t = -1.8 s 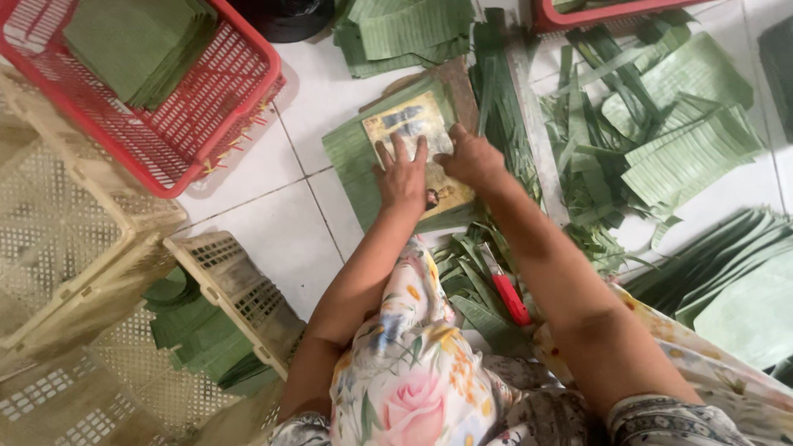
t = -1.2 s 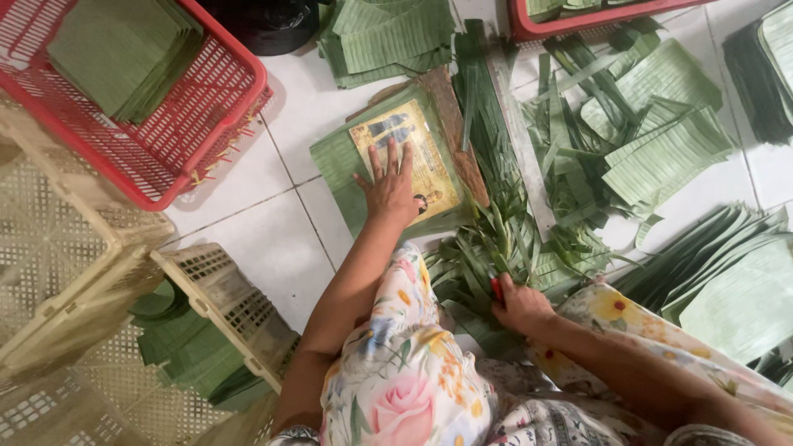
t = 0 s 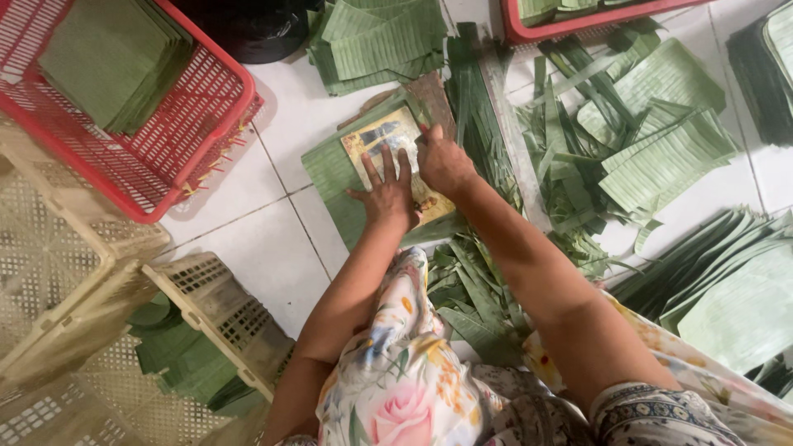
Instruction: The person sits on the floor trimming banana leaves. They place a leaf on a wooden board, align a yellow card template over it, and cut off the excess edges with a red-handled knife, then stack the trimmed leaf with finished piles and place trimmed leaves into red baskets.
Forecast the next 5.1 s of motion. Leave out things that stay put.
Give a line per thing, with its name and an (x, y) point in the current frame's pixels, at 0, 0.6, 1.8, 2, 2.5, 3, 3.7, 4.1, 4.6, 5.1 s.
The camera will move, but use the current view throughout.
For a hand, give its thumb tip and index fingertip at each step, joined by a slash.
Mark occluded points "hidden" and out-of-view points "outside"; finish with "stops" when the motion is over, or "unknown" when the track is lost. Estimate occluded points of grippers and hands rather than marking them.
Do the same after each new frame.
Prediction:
red-handled knife: (421, 129) (465, 222) (420, 121) (417, 120) (418, 118) (472, 234) (424, 123) (420, 124) (490, 274) (424, 129)
right hand: (419, 145)/(433, 137) (466, 238)/(478, 231) (418, 142)/(435, 133) (414, 138)/(431, 131) (415, 136)/(430, 129) (472, 254)/(483, 238) (418, 135)/(435, 129) (417, 140)/(432, 135) (487, 287)/(500, 279) (421, 140)/(436, 137)

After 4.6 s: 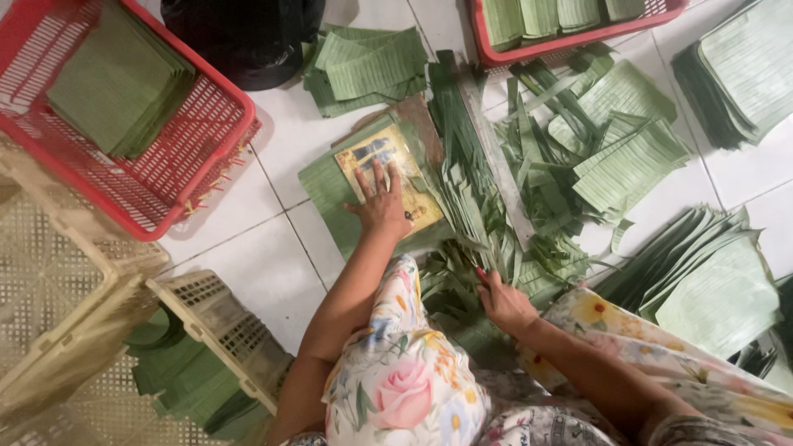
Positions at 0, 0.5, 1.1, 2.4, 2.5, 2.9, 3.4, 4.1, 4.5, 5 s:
red-handled knife: (480, 273) (411, 139) (483, 261) (496, 193) (482, 199) (460, 218) (470, 254) (459, 217) (555, 187) (548, 194)
bunch of leaf trimmings: (473, 198) (473, 198) (473, 198) (489, 176) (479, 172) (485, 186) (485, 186) (485, 186) (507, 178) (515, 162)
right hand: (477, 287)/(489, 279) (409, 152)/(422, 150) (480, 273)/(490, 266) (484, 203)/(492, 202) (476, 212)/(482, 208) (459, 235)/(464, 227) (468, 265)/(479, 262) (462, 230)/(470, 225) (542, 195)/(548, 200) (513, 181)/(524, 166)

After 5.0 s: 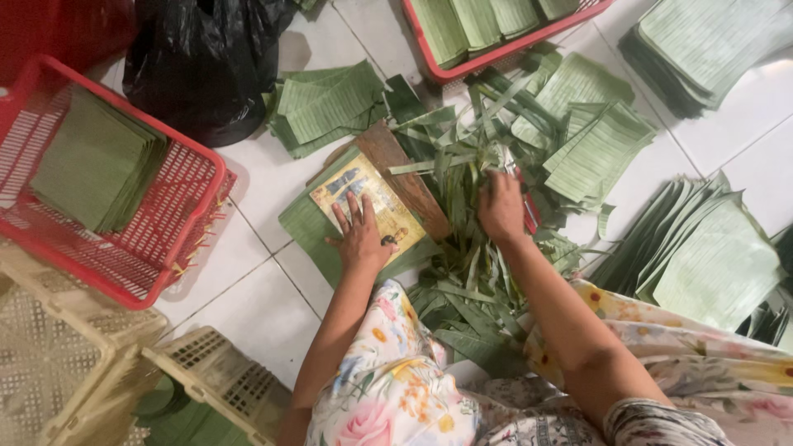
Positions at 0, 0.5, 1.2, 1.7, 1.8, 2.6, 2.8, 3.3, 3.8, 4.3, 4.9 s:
yellow card template: (368, 212) (368, 211) (369, 212) (365, 214) (366, 214) (367, 213) (416, 196) (535, 140) stops
metal ruler: hidden hidden (509, 162) (549, 135) (531, 211) stops
bunch of leaf trimmings: (475, 173) (469, 171) (478, 174) (479, 190) (489, 190) (471, 196) stops
left hand: (397, 248)/(364, 195) (398, 246)/(366, 193) (397, 249)/(365, 196) (394, 252)/(357, 208) (395, 250)/(356, 207) (352, 236)/(322, 207) (360, 236)/(331, 209) (327, 209)/(330, 215) (329, 218)/(308, 173) (328, 218)/(297, 152) (336, 243)/(287, 222)
right hand: (484, 189)/(491, 173) (474, 192)/(484, 171) (503, 203)/(505, 193) (506, 193)/(518, 173) (438, 217)/(450, 199) (407, 231)/(423, 219) (469, 207)/(468, 203) (419, 260)/(414, 266) (377, 289)/(375, 285) (362, 280)/(367, 284) (400, 243)/(405, 218)

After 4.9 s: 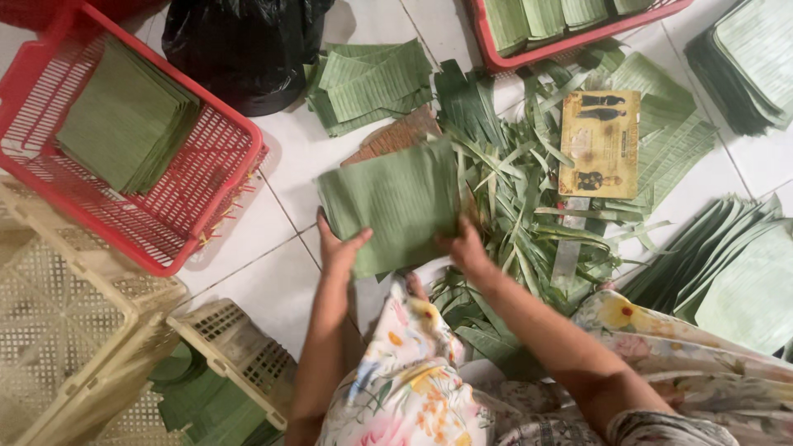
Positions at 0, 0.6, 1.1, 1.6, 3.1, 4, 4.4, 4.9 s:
red-handled knife: (561, 207) (561, 207) (561, 207) (561, 207) (570, 227) (561, 211) (510, 214) (508, 210)
metal ruler: (574, 217) (574, 217) (577, 215) (556, 193) (445, 218) (447, 216) stops
stack of banana leaf sheets: (390, 207) (394, 195) stops
left hand: (371, 230)/(321, 203) (399, 223)/(412, 197) (427, 235)/(420, 199) (435, 242)/(432, 199) (445, 234)/(431, 179) (451, 236)/(434, 176) stops
right hand: (434, 236)/(441, 211) (455, 219)/(468, 192) (564, 246)/(593, 229) (537, 295)/(534, 276) (556, 239)/(570, 229) (527, 219)/(525, 222) (477, 222)/(492, 228) (475, 220)/(487, 223)

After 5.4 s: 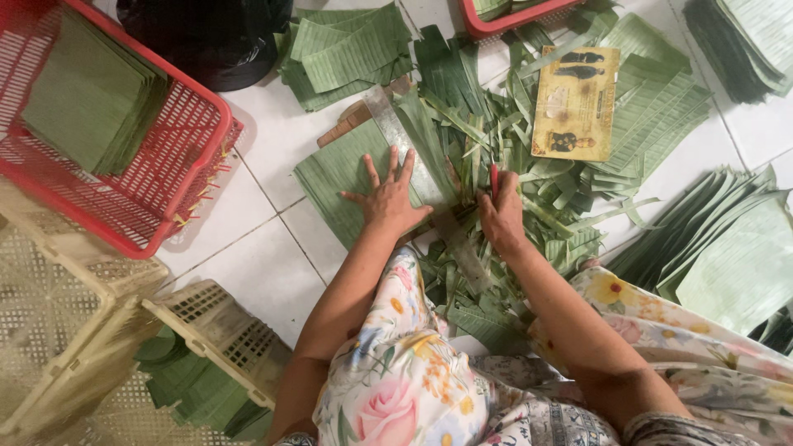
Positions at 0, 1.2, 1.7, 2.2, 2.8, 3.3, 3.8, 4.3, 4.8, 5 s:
red-handled knife: (493, 176) (412, 134) (473, 243) (418, 138) (430, 166) (479, 250) (408, 131) (466, 216) (479, 144) (455, 167)
right hand: (480, 190)/(496, 174) (408, 150)/(422, 148) (473, 262)/(484, 249) (414, 156)/(418, 154) (431, 183)/(443, 177) (478, 265)/(489, 257) (406, 150)/(409, 153) (469, 231)/(475, 221) (471, 158)/(478, 158) (453, 181)/(459, 194)

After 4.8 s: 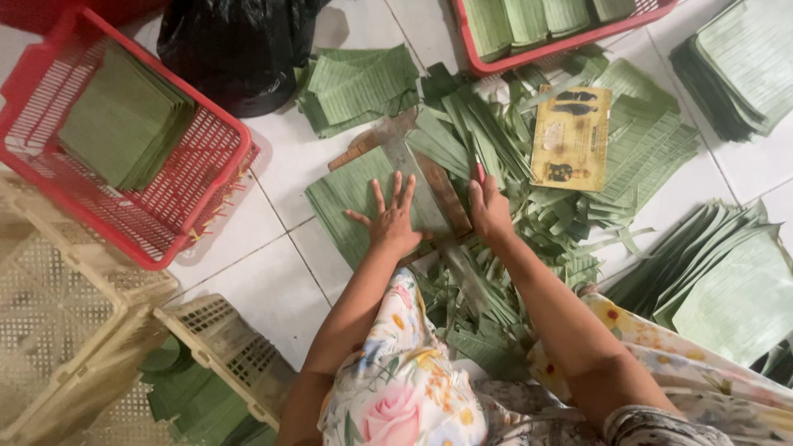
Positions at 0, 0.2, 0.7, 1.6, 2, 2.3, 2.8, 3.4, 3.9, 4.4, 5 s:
red-handled knife: (480, 171) (457, 192) (475, 164) (433, 267) (429, 266) (461, 238) (460, 232) (451, 272) stops
metal ruler: (432, 217) (433, 219) (433, 215) (394, 232) stops
bunch of leaf trimmings: (511, 186) (511, 194) (512, 194) (504, 214) stops
left hand: (427, 238)/(410, 177) (423, 237)/(409, 174) (426, 239)/(408, 177) (400, 245)/(364, 191) (396, 251)/(378, 201) (398, 261)/(378, 202) stops
right hand: (472, 184)/(479, 184) (454, 205)/(460, 218) (469, 169)/(475, 174) (432, 288)/(433, 271) (426, 286)/(428, 271) (446, 257)/(458, 242) (451, 249)/(457, 235) (441, 289)/(454, 283) (441, 288)/(442, 276) stops

